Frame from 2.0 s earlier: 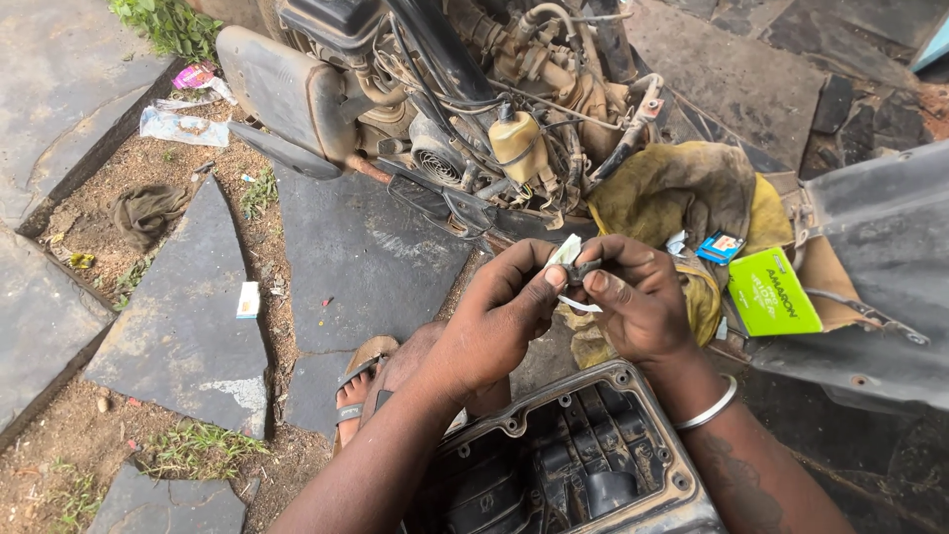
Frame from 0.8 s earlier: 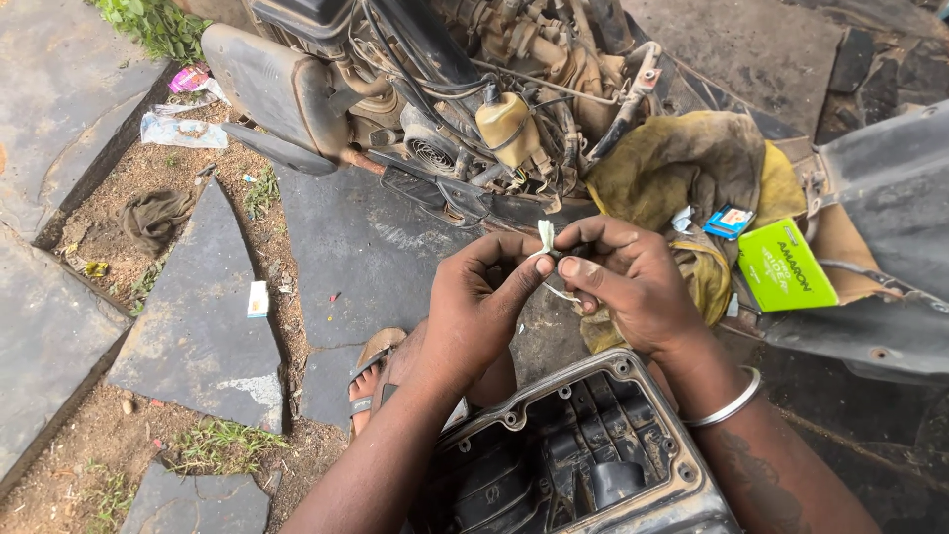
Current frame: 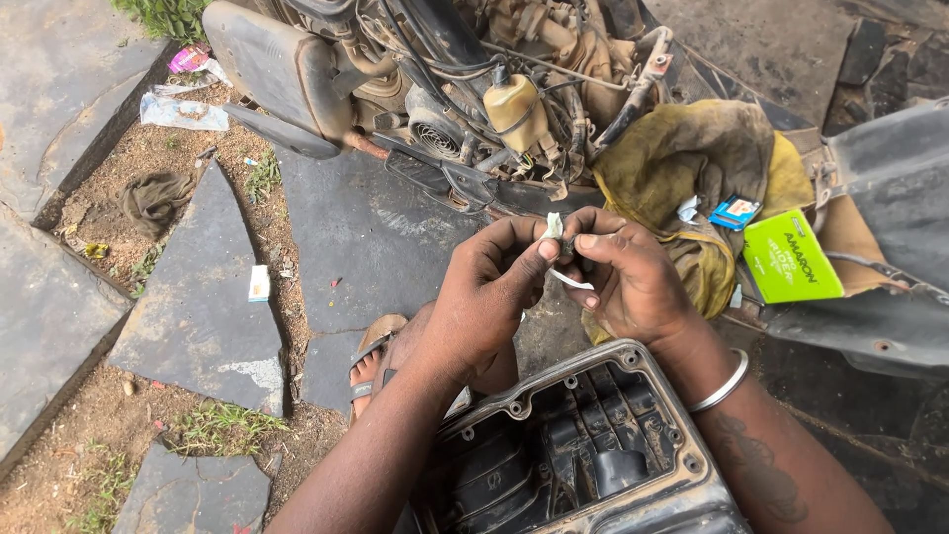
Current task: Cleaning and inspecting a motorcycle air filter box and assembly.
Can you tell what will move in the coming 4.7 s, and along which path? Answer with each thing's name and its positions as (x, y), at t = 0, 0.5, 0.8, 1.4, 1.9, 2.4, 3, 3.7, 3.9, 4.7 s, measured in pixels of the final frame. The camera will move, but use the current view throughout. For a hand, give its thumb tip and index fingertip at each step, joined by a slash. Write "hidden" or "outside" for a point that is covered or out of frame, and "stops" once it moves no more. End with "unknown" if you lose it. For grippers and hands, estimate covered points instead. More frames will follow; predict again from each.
small white plastic wrapper: (555, 230) (553, 230) (547, 222) (543, 249) (534, 270) (555, 250) (721, 185) (735, 209) stops
small grey lump of epoxy putty: (565, 249) (559, 250) (552, 238) hidden hidden hidden hidden (603, 241) (630, 254) (651, 274)
left hand: (552, 243)/(559, 242) (552, 247)/(555, 238) (543, 240)/(552, 237) (531, 240)/(542, 230) (527, 245)/(535, 234) (534, 230)/(524, 188) (512, 259)/(518, 214) (594, 246)/(606, 220) (629, 272)/(629, 235) (646, 287)/(645, 259)
right hand: (590, 238)/(571, 233) (573, 251)/(566, 248) (611, 242)/(597, 244) (595, 241)/(583, 212) (575, 237)/(564, 228) (544, 258)/(525, 240) (710, 169)/(717, 181) (687, 233)/(662, 231) (680, 263)/(663, 249) (664, 280)/(660, 247)

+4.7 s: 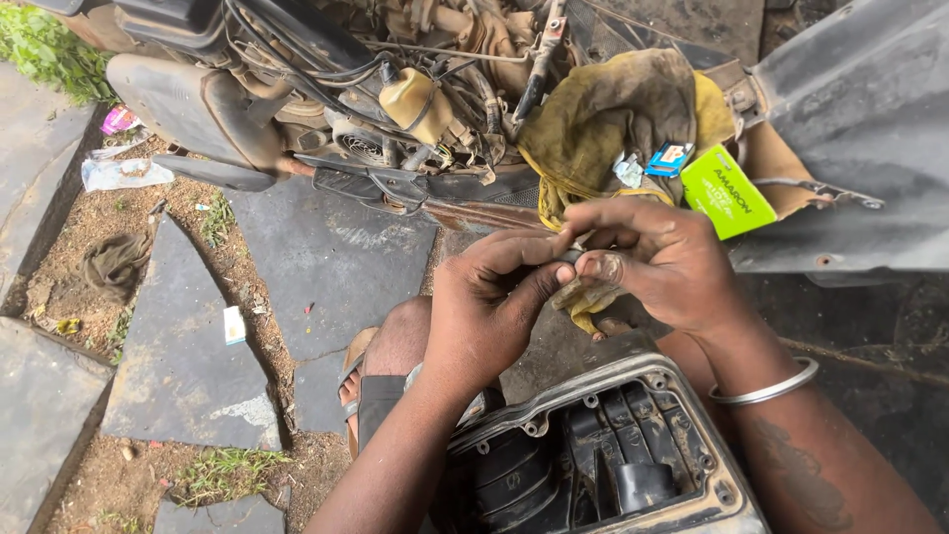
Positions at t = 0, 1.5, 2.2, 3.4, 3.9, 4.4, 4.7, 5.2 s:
small grey lump of epoxy putty: (572, 257) (551, 265) (567, 297) (559, 282) (547, 278) (556, 257) (524, 266) (554, 271)
left hand: (568, 271)/(562, 244) (541, 257)/(543, 265) (547, 284)/(537, 299) (559, 274)/(552, 292) (532, 264)/(535, 299) (546, 267)/(570, 270) (527, 270)/(535, 288) (537, 263)/(551, 292)
right hand: (588, 260)/(579, 228) (572, 274)/(552, 241) (586, 299)/(563, 267) (555, 309)/(554, 259) (543, 307)/(543, 270) (569, 255)/(549, 241) (549, 287)/(524, 239) (556, 283)/(528, 243)

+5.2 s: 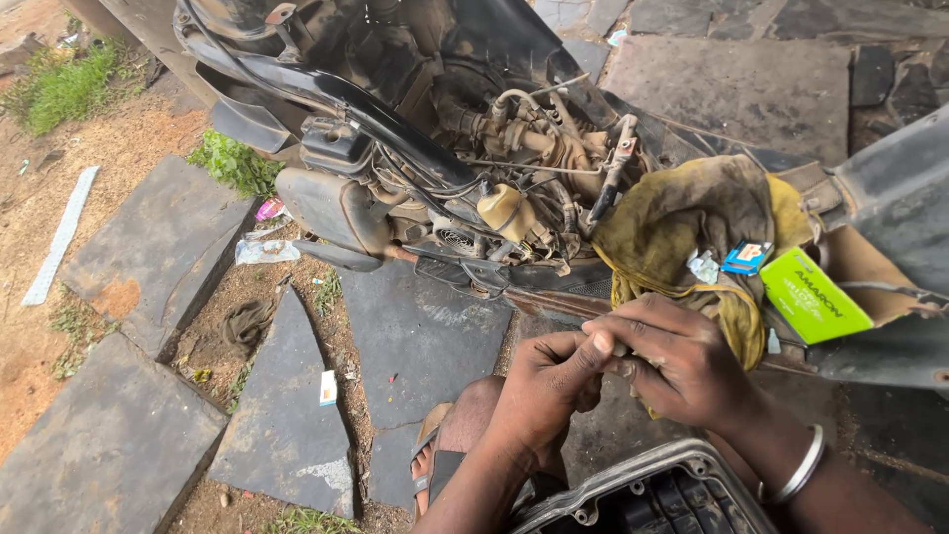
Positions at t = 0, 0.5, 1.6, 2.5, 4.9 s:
small grey lump of epoxy putty: (617, 346) (609, 332) (606, 369) (615, 354) hidden
left hand: (600, 337)/(613, 365) (585, 321)/(608, 355) (622, 395)/(620, 381) (592, 331)/(615, 371) (691, 304)/(692, 325)
right hand: (618, 357)/(593, 319) (612, 336)/(603, 310) (622, 397)/(584, 348) (608, 361)/(623, 351) (643, 334)/(643, 315)

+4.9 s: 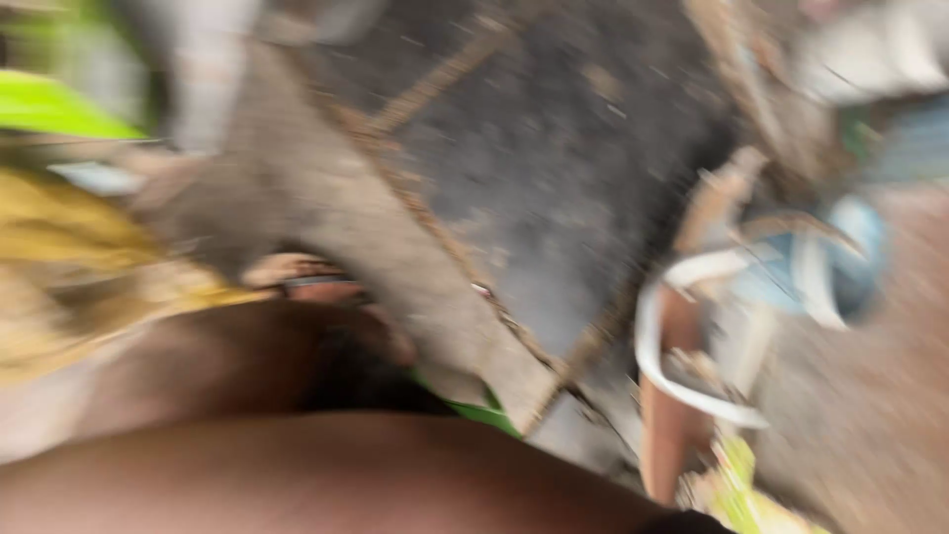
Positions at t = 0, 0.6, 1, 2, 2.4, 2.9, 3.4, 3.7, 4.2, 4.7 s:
left hand: outside/(43, 445) outside outside outside outside outside outside outside outside outside
right hand: (32, 516)/(27, 481) outside outside outside outside outside outside outside outside outside

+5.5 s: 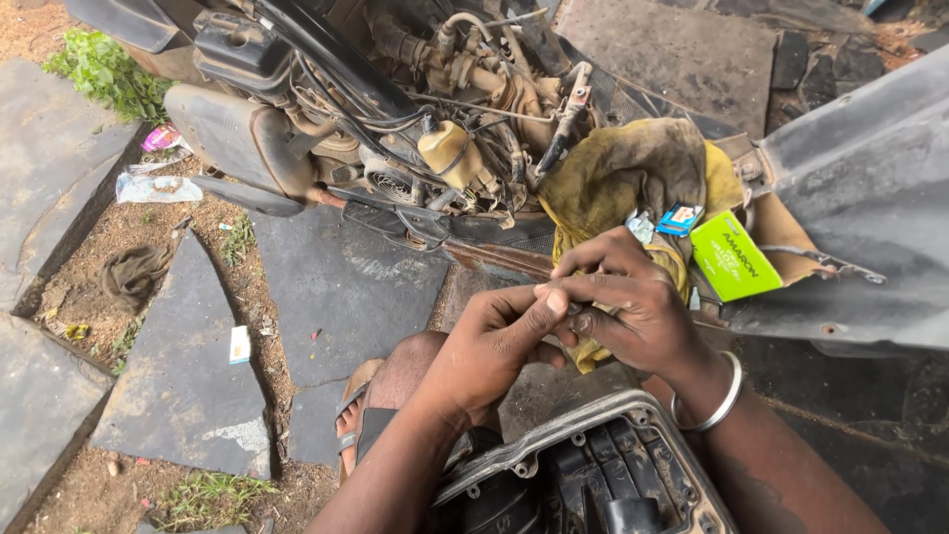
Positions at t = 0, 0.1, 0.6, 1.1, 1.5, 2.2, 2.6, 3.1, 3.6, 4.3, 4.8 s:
small grey lump of epoxy putty: (569, 306) (572, 306) (552, 294) (563, 290) (560, 290) (547, 300) (570, 297) hidden hidden (578, 305) (582, 306)
left hand: (555, 293)/(583, 311) (560, 301)/(580, 319) (549, 290)/(549, 317) (539, 284)/(570, 305) (549, 298)/(568, 317) (530, 281)/(552, 329) (556, 301)/(568, 332) (556, 268)/(564, 271) (573, 297)/(571, 327) (570, 293)/(582, 322) (572, 293)/(587, 311)
right hand: (564, 310)/(551, 281) (560, 316)/(548, 282) (562, 323)/(542, 270) (579, 289)/(559, 274) (562, 309)/(540, 277) (551, 309)/(551, 285) (571, 295)/(560, 284) unknown

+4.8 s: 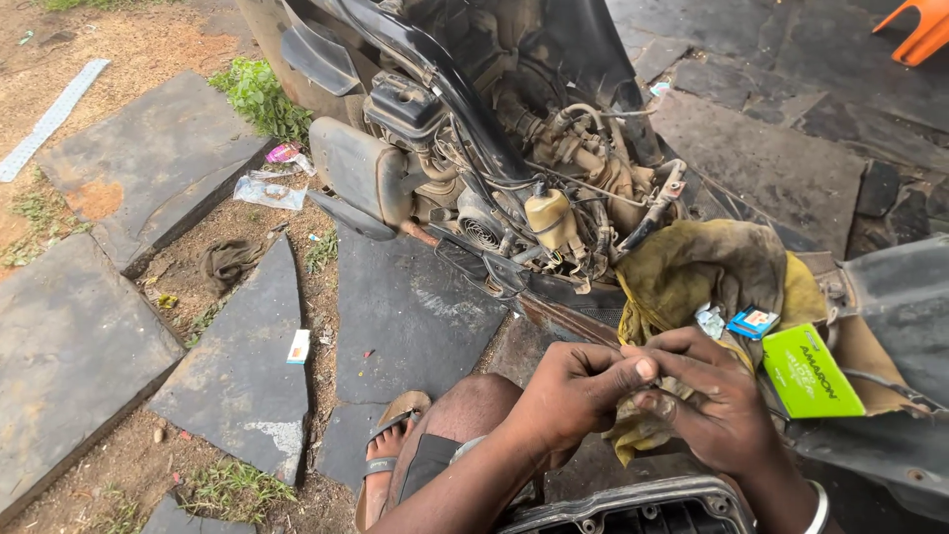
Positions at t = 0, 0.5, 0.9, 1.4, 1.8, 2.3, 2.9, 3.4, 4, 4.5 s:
small grey lump of epoxy putty: (652, 377) (659, 366) (644, 362) (639, 358) (645, 352) (665, 356) (641, 370) (648, 375) (649, 374) (645, 388)
left hand: (647, 362)/(656, 383) (632, 354)/(651, 389) (626, 349)/(638, 378) (645, 362)/(651, 382) (629, 340)/(655, 371) (631, 345)/(659, 374) (633, 356)/(646, 381) (641, 361)/(636, 402) (642, 356)/(642, 390) (643, 379)/(640, 408)
right hand: (637, 403)/(630, 353) (659, 366)/(652, 356) (653, 380)/(624, 324) (638, 391)/(629, 333) (659, 373)/(640, 325) (655, 354)/(653, 345) (629, 394)/(626, 332) (637, 394)/(630, 348) (653, 373)/(646, 347) (643, 421)/(628, 362)

